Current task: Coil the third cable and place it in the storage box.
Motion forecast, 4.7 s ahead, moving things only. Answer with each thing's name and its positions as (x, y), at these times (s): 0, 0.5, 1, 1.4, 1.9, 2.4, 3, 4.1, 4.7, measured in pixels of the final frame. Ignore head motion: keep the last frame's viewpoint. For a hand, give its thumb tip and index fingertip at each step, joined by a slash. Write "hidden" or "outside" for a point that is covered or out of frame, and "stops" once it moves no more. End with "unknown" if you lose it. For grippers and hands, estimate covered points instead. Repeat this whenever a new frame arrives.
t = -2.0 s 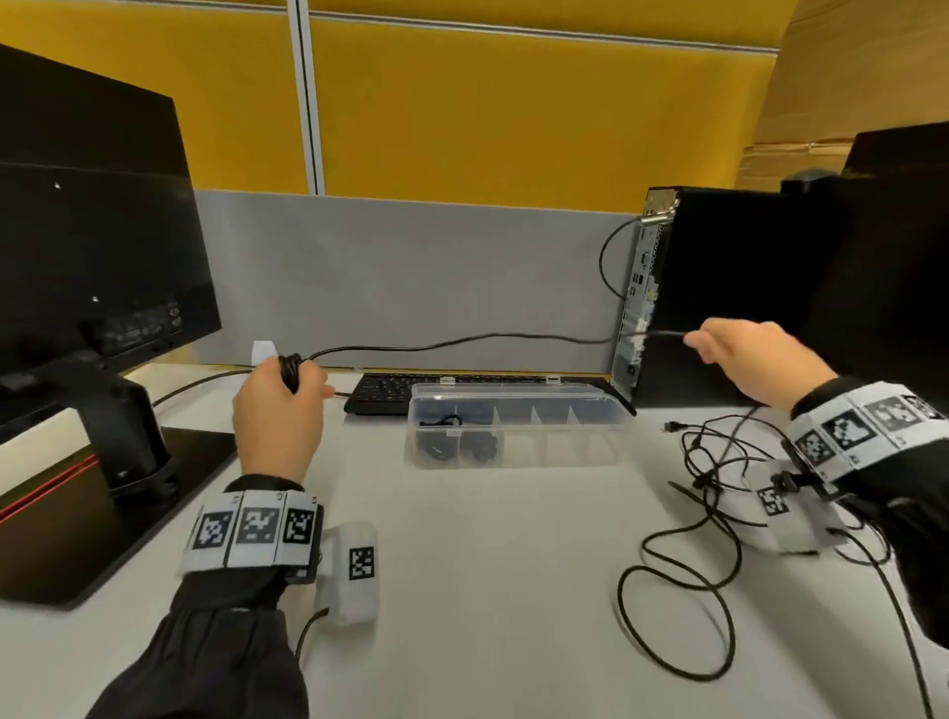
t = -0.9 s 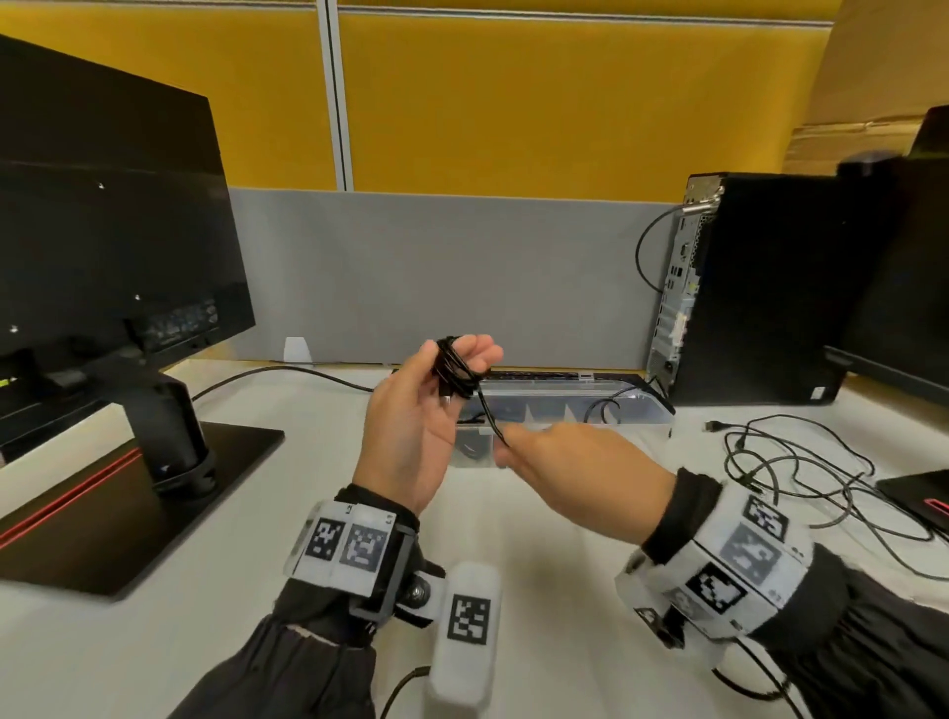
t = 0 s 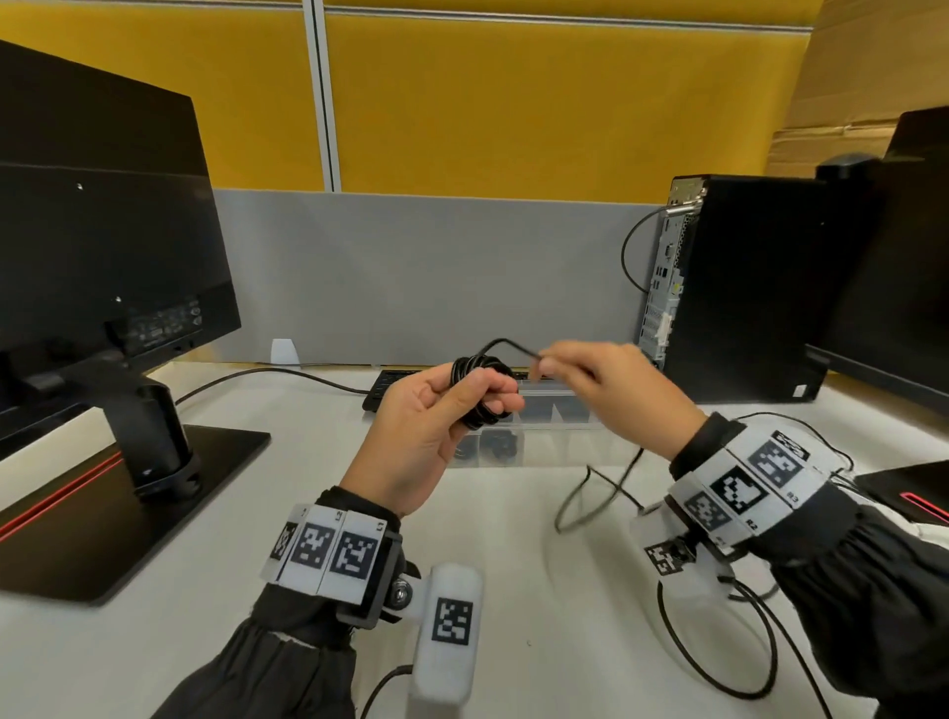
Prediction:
black USB cable: (479, 384) (450, 367) (504, 397) (453, 370) (469, 387) (491, 424) (467, 387) (511, 432) (517, 406)
left hand: (488, 369)/(509, 379) (456, 386)/(475, 348) (513, 403)/(532, 415) (463, 340)/(478, 358) (462, 363)/(478, 376) (493, 384)/(529, 416) (499, 398)/(507, 383) (492, 441)/(500, 402) (527, 409)/(523, 372)
right hand: (542, 359)/(529, 377) (504, 465)/(490, 471) (518, 350)/(527, 368) (487, 481)/(504, 504) (538, 377)/(553, 412) (504, 388)/(497, 398) (505, 444)/(513, 414) (492, 454)/(489, 394) (541, 384)/(535, 415)

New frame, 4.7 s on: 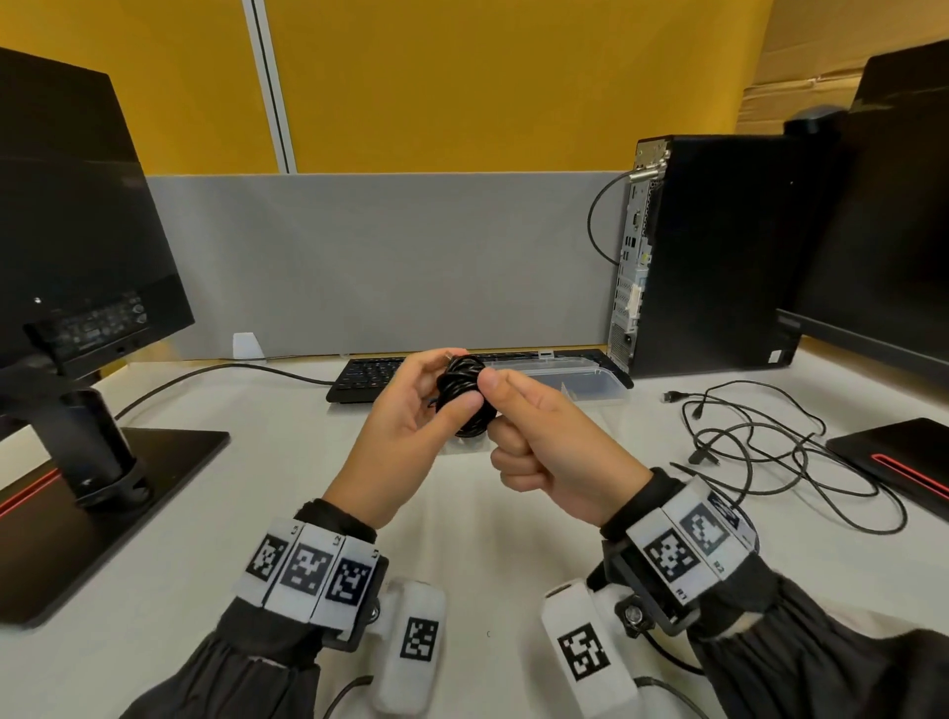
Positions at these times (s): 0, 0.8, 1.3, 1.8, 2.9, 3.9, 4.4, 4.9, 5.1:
black USB cable: (464, 391) (452, 395) (464, 391) (455, 403) (454, 391) (461, 386) (426, 373) stops
left hand: (475, 394)/(470, 355) (436, 364)/(460, 364) (451, 353)/(479, 355) (439, 370)/(472, 372) (436, 366)/(464, 361) (443, 363)/(469, 361) (426, 355)/(432, 346) (435, 360)/(431, 331) (441, 360)/(435, 337)
right hand: (485, 367)/(483, 401) (498, 365)/(501, 373) (495, 350)/(480, 349) (472, 389)/(467, 387) (436, 443)/(458, 372) (451, 422)/(458, 372) (443, 376)/(454, 375) (467, 385)/(452, 389) (462, 396)/(464, 414)

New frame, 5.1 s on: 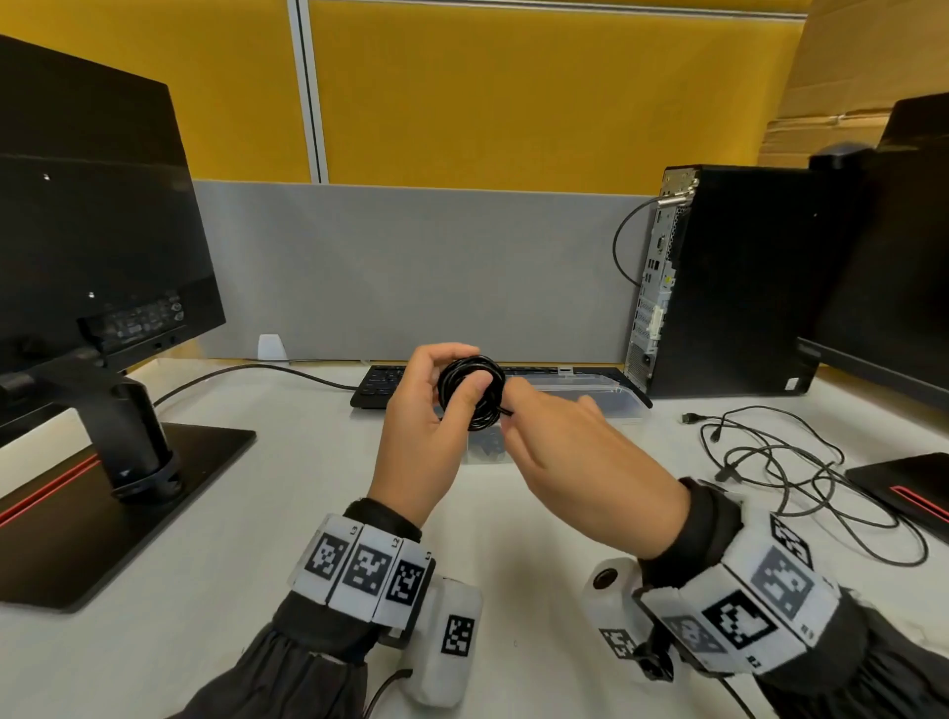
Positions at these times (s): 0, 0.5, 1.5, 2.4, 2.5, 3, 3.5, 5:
black USB cable: (472, 390) (465, 388) (473, 379) (477, 392) (478, 391) (490, 400) (504, 410) (559, 364)
left hand: (484, 372)/(480, 350) (460, 359)/(475, 360) (460, 358)/(491, 349) (473, 369)/(493, 357) (474, 371)/(496, 357) (486, 384)/(506, 368) (543, 412)/(552, 398) (536, 364)/(515, 356)
right hand: (503, 408)/(506, 425) (504, 400)/(483, 427) (515, 357)/(491, 352) (490, 364)/(479, 366) (492, 363)/(475, 370) (500, 373)/(496, 361) (514, 392)/(504, 401) (547, 351)/(556, 366)

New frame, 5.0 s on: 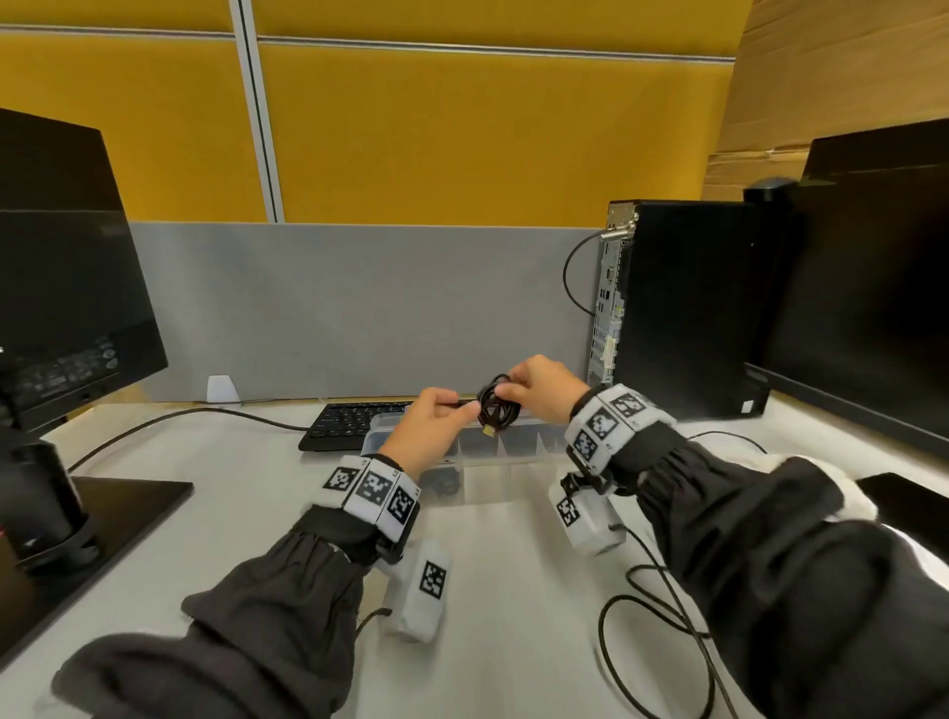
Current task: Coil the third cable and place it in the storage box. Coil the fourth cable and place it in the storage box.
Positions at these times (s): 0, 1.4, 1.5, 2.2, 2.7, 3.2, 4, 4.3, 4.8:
black USB cable: (497, 405) (483, 486) stops
black USB cable: (649, 630) (692, 667) (696, 669) (540, 405) (612, 644) (582, 432) (408, 468) (467, 509) (408, 482)
left hand: (481, 403)/(462, 393) (541, 490)/(539, 489) (595, 533)/(582, 528) (368, 384)/(305, 407) (484, 399)/(468, 430) (394, 426)/(368, 465) (438, 363)/(477, 363) (458, 434)/(477, 449) (433, 370)/(462, 371)
right hand: (494, 387)/(505, 402) (645, 590)/(614, 580) (635, 581)/(612, 574) (740, 364)/(759, 390) (569, 422)/(548, 366) (738, 373)/(721, 370) (483, 457)/(466, 487) (496, 426)/(500, 424) (467, 513)/(465, 553)

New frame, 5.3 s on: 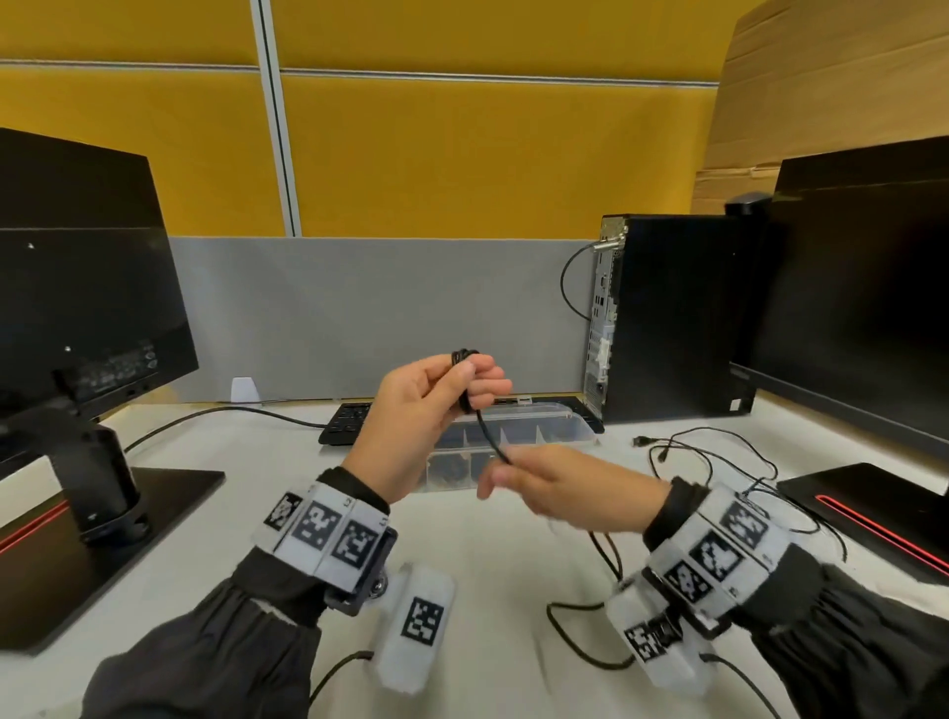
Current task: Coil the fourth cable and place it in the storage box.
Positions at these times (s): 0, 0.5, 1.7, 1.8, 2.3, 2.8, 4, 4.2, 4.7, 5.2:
black USB cable: (467, 388) (490, 413) (477, 369) (458, 404) (450, 393) (470, 404) (441, 419) (437, 369) (437, 400) (390, 396)
left hand: (468, 364)/(492, 363) (440, 410)/(419, 417) (449, 409)/(455, 443) (446, 387)/(465, 421) (455, 372)/(478, 382) (467, 369)/(489, 409) (432, 372)/(445, 425) (413, 324)/(449, 348) (449, 404)/(437, 411) (312, 334)/(297, 359)
right hand: (491, 463)/(478, 489) (561, 430)/(573, 463) (528, 366)/(530, 390) (546, 360)/(538, 381) (492, 387)/(494, 408) (498, 369)/(513, 417) (530, 358)/(509, 380) (496, 450)/(477, 455) (467, 428)/(468, 464) (485, 449)/(518, 485)

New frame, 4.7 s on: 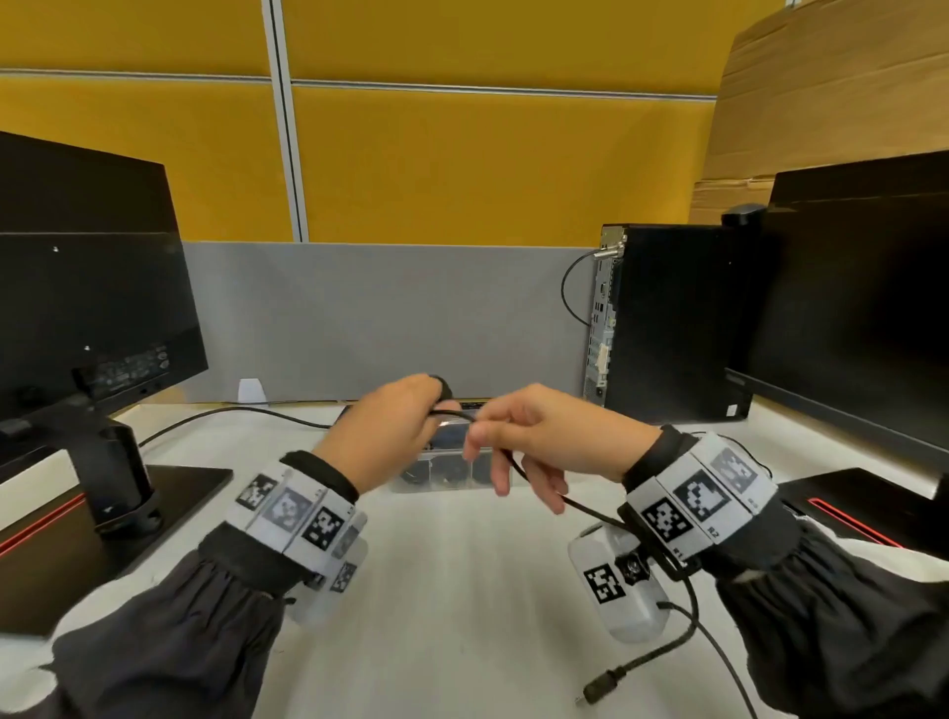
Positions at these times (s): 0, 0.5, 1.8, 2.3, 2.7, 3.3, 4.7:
black USB cable: (442, 400) (397, 396) (543, 450) (569, 484) (581, 514) (476, 445) (492, 405)
left hand: (453, 405)/(441, 412) (322, 336)/(308, 360) (574, 441)/(572, 456) (605, 479)/(587, 505) (632, 519)/(627, 540) (509, 450)/(494, 463) (509, 418)/(521, 413)
right hand: (470, 427)/(471, 461) (488, 446)/(519, 481) (484, 383)/(481, 415) (545, 327)/(540, 356) (557, 357)/(563, 377) (524, 379)/(517, 413) (518, 369)/(501, 382)

